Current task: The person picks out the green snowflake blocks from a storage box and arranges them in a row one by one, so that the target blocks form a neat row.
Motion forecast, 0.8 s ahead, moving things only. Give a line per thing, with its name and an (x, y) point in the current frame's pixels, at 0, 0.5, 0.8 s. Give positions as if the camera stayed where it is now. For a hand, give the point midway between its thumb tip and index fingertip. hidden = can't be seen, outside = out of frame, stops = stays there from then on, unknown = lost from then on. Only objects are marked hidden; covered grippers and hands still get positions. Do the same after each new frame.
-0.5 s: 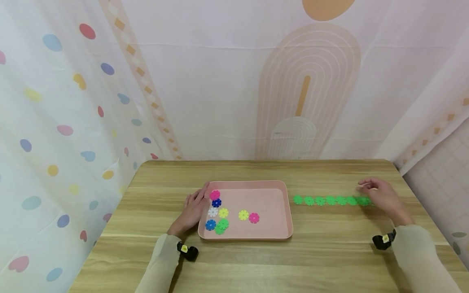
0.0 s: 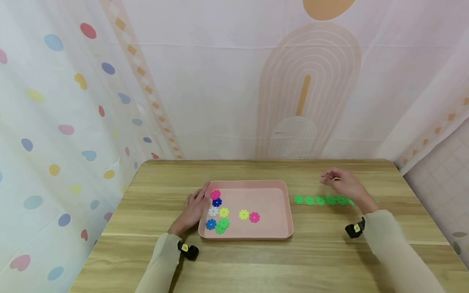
right hand: (309, 179) (275, 180) (256, 185)

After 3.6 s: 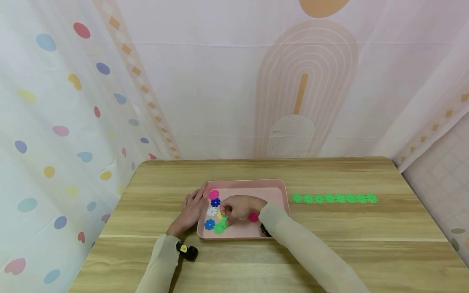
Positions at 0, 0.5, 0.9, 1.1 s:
green snowflake block: (224, 222) (226, 220) (230, 216) (233, 212)
right hand: (216, 219) (217, 217) (219, 213) (222, 209)

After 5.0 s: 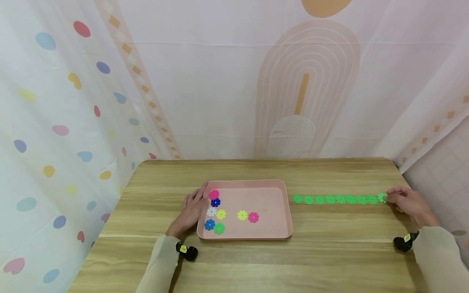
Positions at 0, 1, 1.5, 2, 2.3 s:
right hand: (371, 196) (370, 190) (331, 175) (296, 174) unknown

